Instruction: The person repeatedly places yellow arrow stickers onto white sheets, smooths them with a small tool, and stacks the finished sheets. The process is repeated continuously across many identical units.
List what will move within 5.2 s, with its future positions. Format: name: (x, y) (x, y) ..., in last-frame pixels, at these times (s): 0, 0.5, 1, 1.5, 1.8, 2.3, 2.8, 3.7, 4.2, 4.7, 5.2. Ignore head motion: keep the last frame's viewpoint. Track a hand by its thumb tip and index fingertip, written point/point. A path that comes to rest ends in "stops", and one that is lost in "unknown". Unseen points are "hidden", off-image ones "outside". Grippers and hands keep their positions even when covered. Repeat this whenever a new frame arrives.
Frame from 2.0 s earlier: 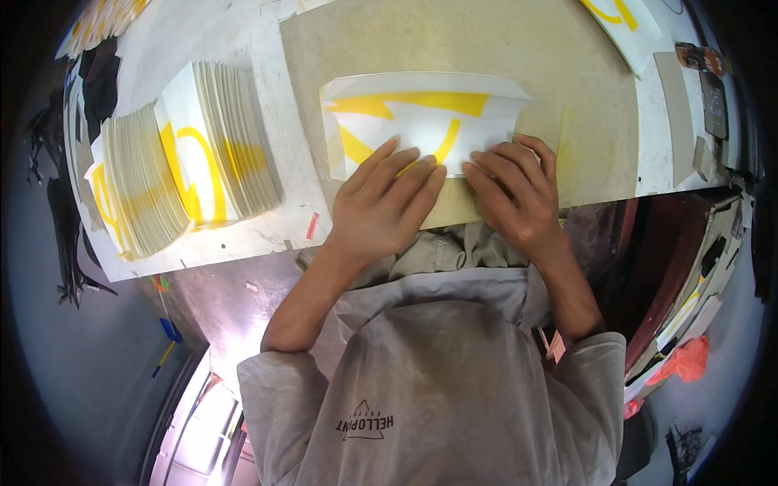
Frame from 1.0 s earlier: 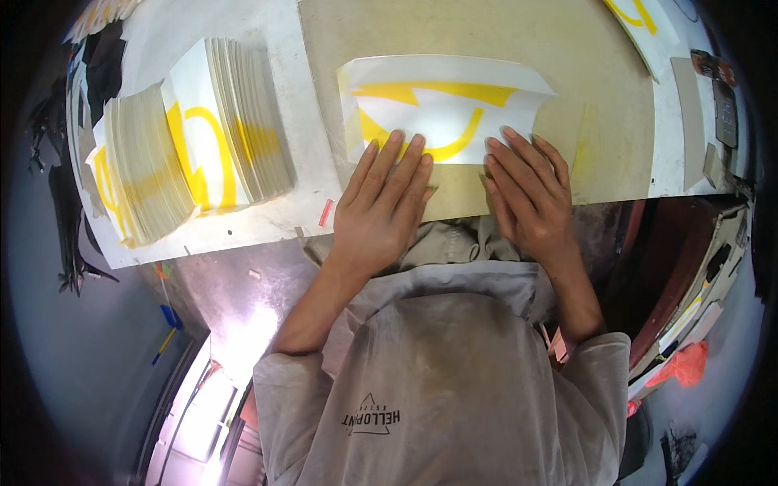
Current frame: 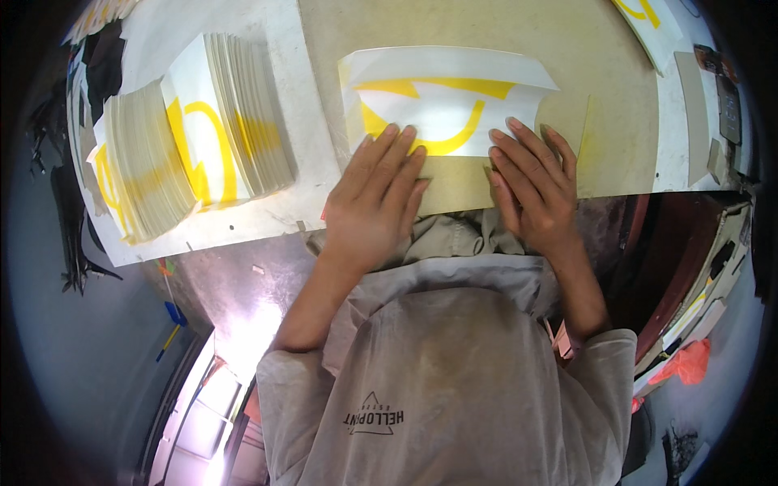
small translucent yellow ruler tool: (590, 125) (590, 125) (590, 125) (590, 125) (590, 125) (590, 125) (590, 125) (590, 125) (590, 125) (590, 125) (593, 159)
left hand: (416, 181)/(420, 151) (406, 180)/(408, 154) (404, 179)/(406, 153) (449, 180)/(440, 128) (438, 176)/(430, 129) (384, 153)/(384, 133) (387, 154)/(386, 134) (448, 184)/(445, 138) (441, 167)/(444, 133) (436, 143)/(407, 81) (442, 143)/(400, 83)
right hand: (498, 173)/(498, 154) (501, 173)/(499, 155) (501, 173)/(498, 156) (456, 174)/(461, 133) (467, 169)/(471, 132) (519, 154)/(527, 128) (511, 160)/(508, 138) (475, 164)/(470, 136) (446, 65)/(446, 59) (427, 123)/(429, 65) (586, 153)/(608, 159)

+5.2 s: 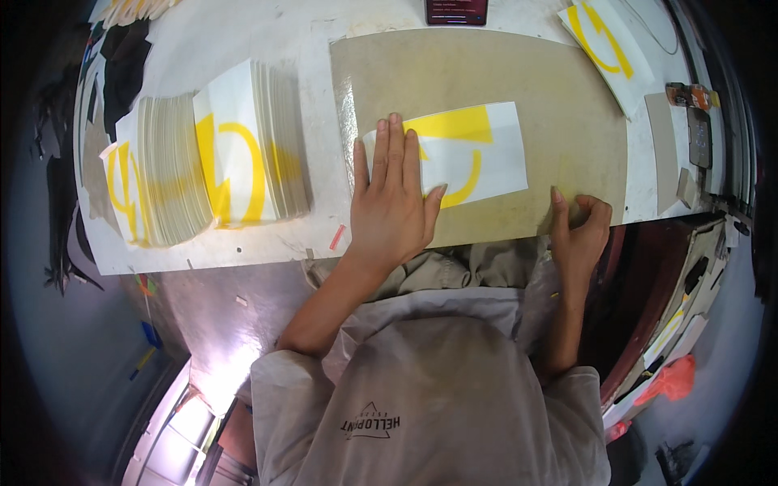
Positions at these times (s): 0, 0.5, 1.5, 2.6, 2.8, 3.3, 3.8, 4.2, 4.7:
white paper bag with yellow lightning logo: (447, 156) (455, 153) (470, 148) (461, 130) (459, 131) (462, 115) (235, 146) stops
small translucent yellow ruler tool: (566, 198) (519, 144) (504, 180) (488, 213) (477, 218) (573, 174) (564, 181) (600, 181) (600, 181)
right hand: (561, 194)/(580, 198) (534, 116)/(541, 101) (520, 190)/(521, 175) (498, 227)/(505, 210) (487, 227)/(494, 207) (557, 168)/(566, 154) (567, 168)/(571, 156) (589, 94)/(604, 78) (596, 90)/(602, 76)

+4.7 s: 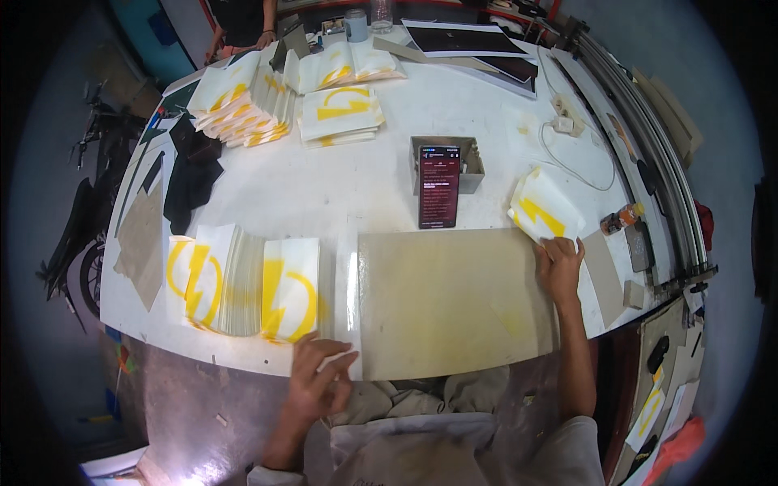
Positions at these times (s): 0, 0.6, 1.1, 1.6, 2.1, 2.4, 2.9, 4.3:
white paper bag with yellow lightning logo: (543, 210) (430, 307) (436, 315) (439, 318) (423, 327) (428, 336) (435, 315) (429, 289)
left hand: (339, 372)/(353, 355) (395, 297)/(406, 295) (373, 294)/(391, 292) (391, 308)/(401, 307) (390, 318)/(390, 305) (394, 323)/(395, 307) (385, 308)/(366, 289) (408, 315)/(394, 278)
right hand: (539, 252)/(544, 239) (453, 340)/(460, 320) (486, 308)/(486, 311) (492, 314)/(492, 314) (459, 355)/(452, 340) (460, 360)/(452, 344) (466, 334)/(466, 320) (462, 307)/(469, 290)

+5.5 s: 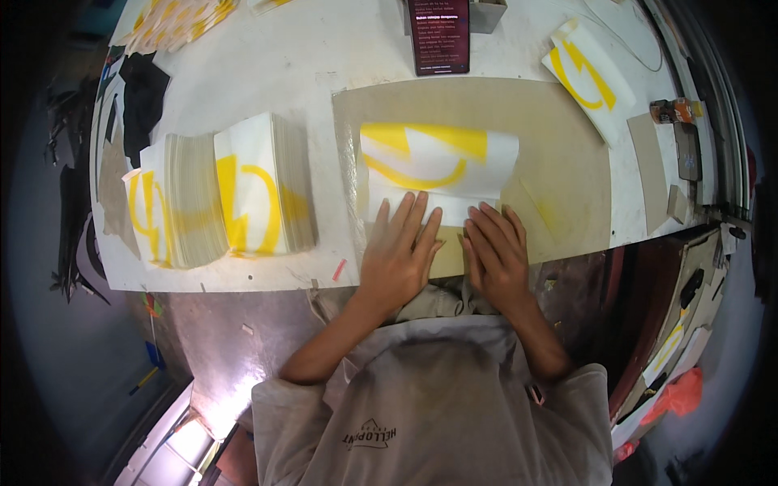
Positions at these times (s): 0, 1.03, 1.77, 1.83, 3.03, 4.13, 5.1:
left hand: (436, 243)/(437, 211) (432, 252)/(419, 205) (407, 258)/(386, 214) (406, 256)/(385, 214) (441, 266)/(436, 243) (435, 230)/(393, 122) (407, 216)/(418, 197)
right hand: (468, 243)/(469, 225) (462, 250)/(467, 225) (431, 250)/(425, 218) (431, 252)/(425, 220) (503, 238)/(503, 211) (432, 159)/(421, 124) (476, 217)/(466, 197)

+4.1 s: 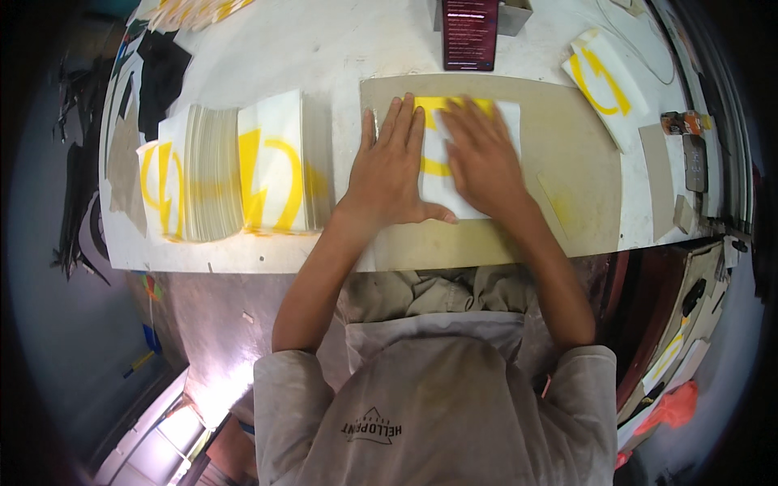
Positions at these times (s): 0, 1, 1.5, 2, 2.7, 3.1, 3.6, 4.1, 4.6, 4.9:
white paper bag with yellow lightning logo: (456, 158) (455, 173) (455, 185) (455, 186) (451, 184) (457, 187) (458, 185) (462, 196) (456, 195) (454, 171)
small translucent yellow ruler tool: (557, 204) (557, 204) (557, 204) (557, 204) (557, 204) (557, 204) (557, 204) (559, 201) (520, 191) (558, 196)
left hand: (451, 222)/(416, 113) (424, 206)/(437, 188) (434, 238)/(438, 223) (434, 237)/(438, 222) (405, 242)/(408, 223) (464, 255)/(460, 216) (453, 211)/(438, 166) (457, 223)/(429, 175) (454, 222)/(424, 171) (452, 215)/(416, 176)
right hand: (451, 152)/(443, 117) (491, 211)/(484, 190) (481, 234)/(480, 220) (481, 234)/(480, 220) (477, 230)/(476, 217) (502, 216)/(502, 199) (454, 155)/(454, 135) (564, 215)/(584, 200) (519, 201)/(527, 190) (555, 218)/(564, 209)

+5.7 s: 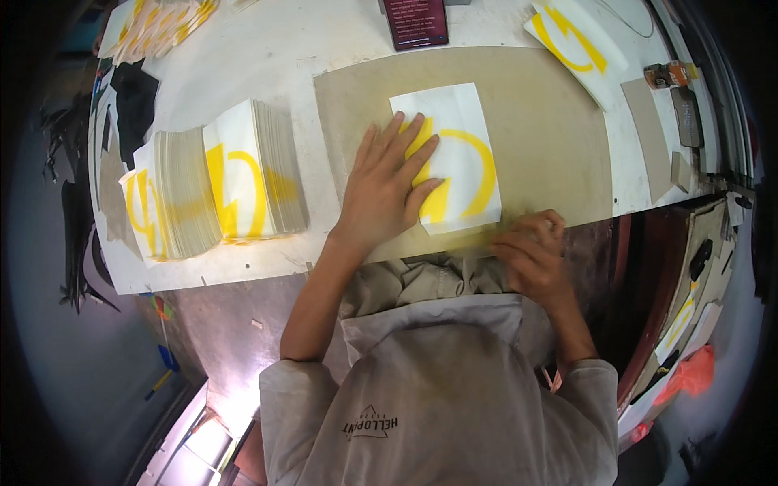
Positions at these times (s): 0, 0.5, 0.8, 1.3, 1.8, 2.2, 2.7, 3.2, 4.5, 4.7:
white paper bag with yellow lightning logo: (447, 158) (446, 153) (444, 149) (228, 132) (234, 170) stops
white paper bag with yellow lightning logo: (575, 46) (575, 46) (575, 46) (575, 46) (574, 47) (444, 182) (448, 194) (446, 177) (448, 178) (441, 138)
small translucent yellow ruler tool: (472, 248) (515, 209) (559, 175) (564, 186) (564, 186) (564, 186) hidden hidden hidden hidden
left hand: (432, 182)/(430, 141) (444, 213)/(442, 148) (458, 225)/(463, 195) (226, 228)/(232, 209) (350, 253)/(349, 228) (383, 176)/(394, 169) (384, 199)/(381, 181) (372, 194)/(338, 164) (370, 137)/(387, 133) (397, 165)/(374, 122)
right hand: (503, 251)/(497, 243) (524, 208)/(529, 191) (568, 164)/(580, 148) (598, 104)/(595, 90) (598, 113)/(592, 102) (483, 239)/(487, 221) (517, 177)/(516, 179) (511, 171)/(510, 171) (505, 140)/(491, 139) (492, 164)/(492, 143)

